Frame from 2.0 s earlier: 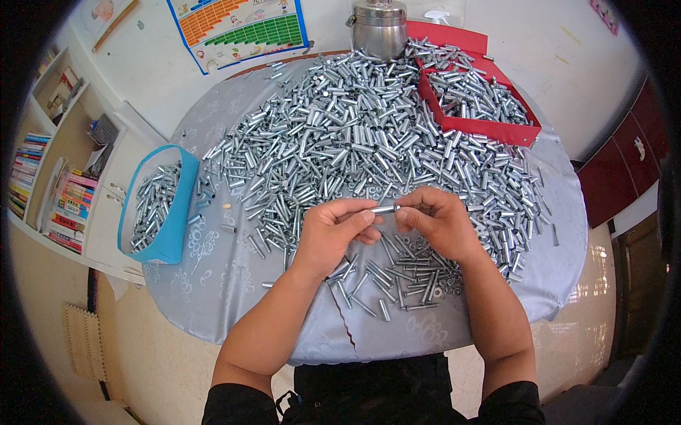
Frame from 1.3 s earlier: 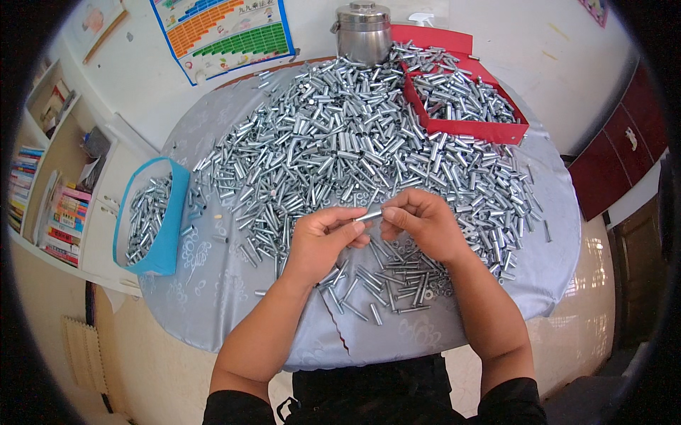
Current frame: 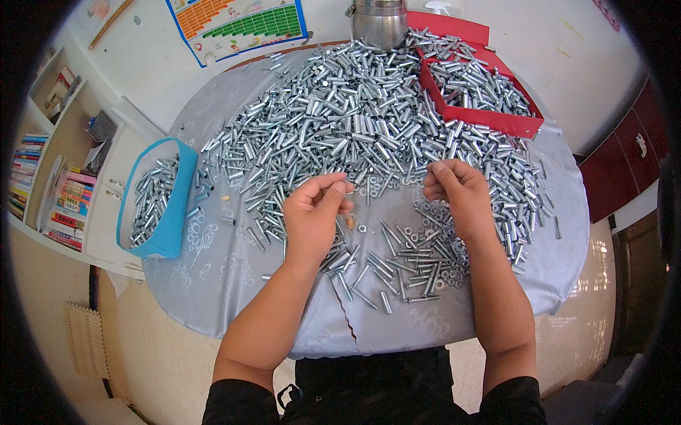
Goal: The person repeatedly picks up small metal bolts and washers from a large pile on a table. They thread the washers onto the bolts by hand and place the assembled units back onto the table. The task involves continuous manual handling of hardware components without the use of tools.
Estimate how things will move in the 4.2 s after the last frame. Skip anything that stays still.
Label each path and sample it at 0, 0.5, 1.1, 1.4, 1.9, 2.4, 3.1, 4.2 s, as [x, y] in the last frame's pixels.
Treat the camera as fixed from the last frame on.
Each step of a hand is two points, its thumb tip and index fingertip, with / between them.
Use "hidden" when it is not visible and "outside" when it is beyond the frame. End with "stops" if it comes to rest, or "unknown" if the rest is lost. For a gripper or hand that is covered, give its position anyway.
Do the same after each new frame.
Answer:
silver metal bolt: hidden hidden [364, 204] [356, 188] [360, 189] [370, 192] [383, 197] [375, 189]
silver metal sleeve: hidden hidden hidden hidden [408, 181] [398, 199] [388, 196] [374, 189]
left hand: [341, 186]/[347, 177] [368, 218]/[368, 204] [356, 207]/[360, 193] [352, 199]/[356, 184] [349, 191]/[350, 177] [352, 192]/[357, 185] [371, 202]/[374, 191] [357, 194]/[361, 187]
right hand: [438, 165]/[428, 172] [440, 164]/[431, 168] [454, 155]/[444, 161] [432, 173]/[432, 163] [416, 190]/[412, 178] [400, 205]/[397, 197] [406, 198]/[404, 193] [438, 236]/[432, 227]

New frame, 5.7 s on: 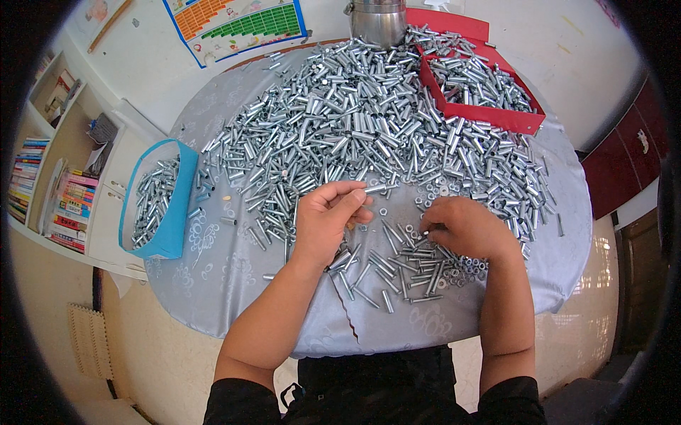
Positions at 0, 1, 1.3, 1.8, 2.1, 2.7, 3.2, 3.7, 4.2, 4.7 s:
silver metal bolt: [377, 188] [379, 189] [378, 189] [382, 190] [383, 193] [386, 201] [382, 191] [387, 198] stops
silver metal sleeve: [376, 189] [377, 189] [376, 190] [379, 190] [382, 193] [387, 201] [381, 191] [385, 198] stops
flat metal washer: hidden [407, 192] [407, 191] [403, 187] [398, 191] [400, 198] [393, 189] [397, 196] stops
left hand: [359, 194]/[363, 187] [360, 194]/[363, 187] [360, 195]/[364, 188] [363, 195]/[367, 188] [367, 198]/[371, 190] [375, 207]/[379, 194] [368, 199]/[371, 188] [372, 205]/[376, 194] [374, 206]/[378, 196] unknown
right hand: [436, 235]/[430, 229] [412, 200]/[407, 192] [414, 190]/[405, 186] [409, 191]/[410, 188] [405, 197]/[406, 191] [403, 202]/[402, 197] [431, 228]/[425, 225] [428, 214]/[426, 210] [414, 198]/[416, 195] [411, 201]/[412, 196]

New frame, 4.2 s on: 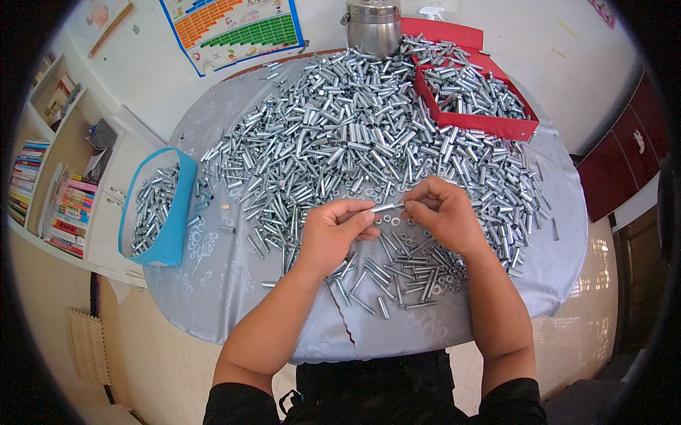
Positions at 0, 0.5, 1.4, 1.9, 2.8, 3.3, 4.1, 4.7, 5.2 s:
small metal hex nut: hidden hidden [409, 221] [402, 199] [400, 203] [400, 207] [405, 207] [400, 207] [398, 206]
right hand: [409, 207]/[410, 203] [406, 210]/[407, 205] [419, 226]/[414, 217] [408, 208]/[404, 196] [403, 208]/[402, 202] [402, 215]/[401, 204] [407, 200]/[408, 212] [401, 207]/[404, 215] [401, 208]/[402, 211]

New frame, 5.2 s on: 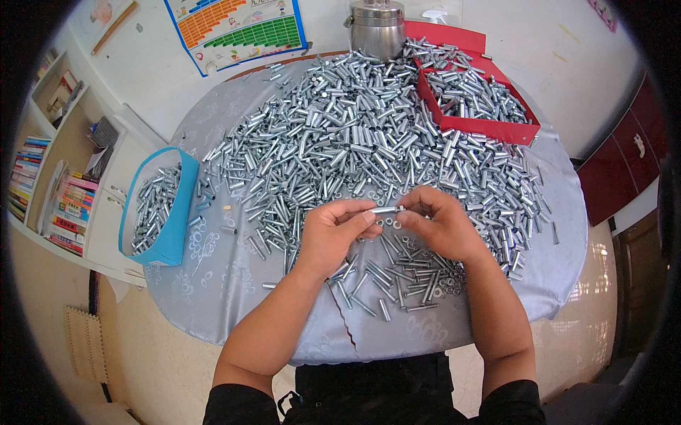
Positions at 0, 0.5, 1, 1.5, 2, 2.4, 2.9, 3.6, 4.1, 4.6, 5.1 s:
silver metal bolt: [385, 209] [384, 209] [383, 210] [384, 210] [416, 173] hidden hidden hidden hidden hidden hidden
silver metal sleeve: [383, 209] [383, 209] [381, 210] [383, 210] [414, 173] hidden hidden hidden hidden hidden hidden
silver metal bolt: hidden hidden hidden hidden hidden hidden hidden [385, 243] [368, 212] [358, 203] [363, 213]
left hand: [370, 216]/[374, 205] [369, 216]/[373, 206] [368, 215]/[372, 205] [368, 216]/[373, 207] [350, 203]/[353, 193] [348, 202]/[352, 192] [356, 208]/[362, 203] [384, 259]/[387, 251] [371, 222]/[370, 203] [361, 212]/[359, 193] [358, 208]/[356, 195]
right hand: [403, 211]/[404, 214] [400, 214]/[403, 209] [399, 219]/[400, 211] [401, 217]/[399, 210] [436, 178]/[428, 176] [459, 160]/[445, 158] [433, 180]/[429, 183] [432, 180]/[428, 183] [455, 166]/[449, 169] [431, 187]/[420, 171] [430, 188]/[423, 179]

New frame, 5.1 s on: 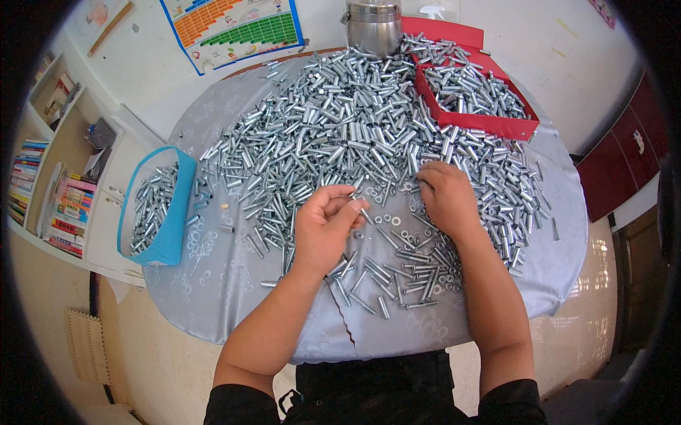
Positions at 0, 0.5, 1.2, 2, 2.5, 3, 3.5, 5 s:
silver metal bolt: [362, 209] [362, 200] [374, 204] [375, 202] [370, 200] [379, 204] stops
silver metal sleeve: [418, 180] [414, 189] [397, 209] [371, 202] [368, 200] [376, 204] stops
flat metal washer: [396, 221] [396, 221] [396, 221] [396, 221] [396, 220] [399, 201] [396, 207] [391, 206]
left hand: [356, 205]/[355, 192] [351, 199]/[349, 189] [358, 203]/[359, 194] [362, 208]/[366, 197] [357, 205]/[361, 195] [363, 210]/[368, 198] stops
right hand: [430, 184]/[423, 175] [417, 198]/[411, 173] [398, 215]/[395, 198] [404, 206]/[402, 199] [403, 224]/[402, 216] [402, 208]/[400, 201] [400, 215]/[397, 204] [402, 215]/[402, 206]

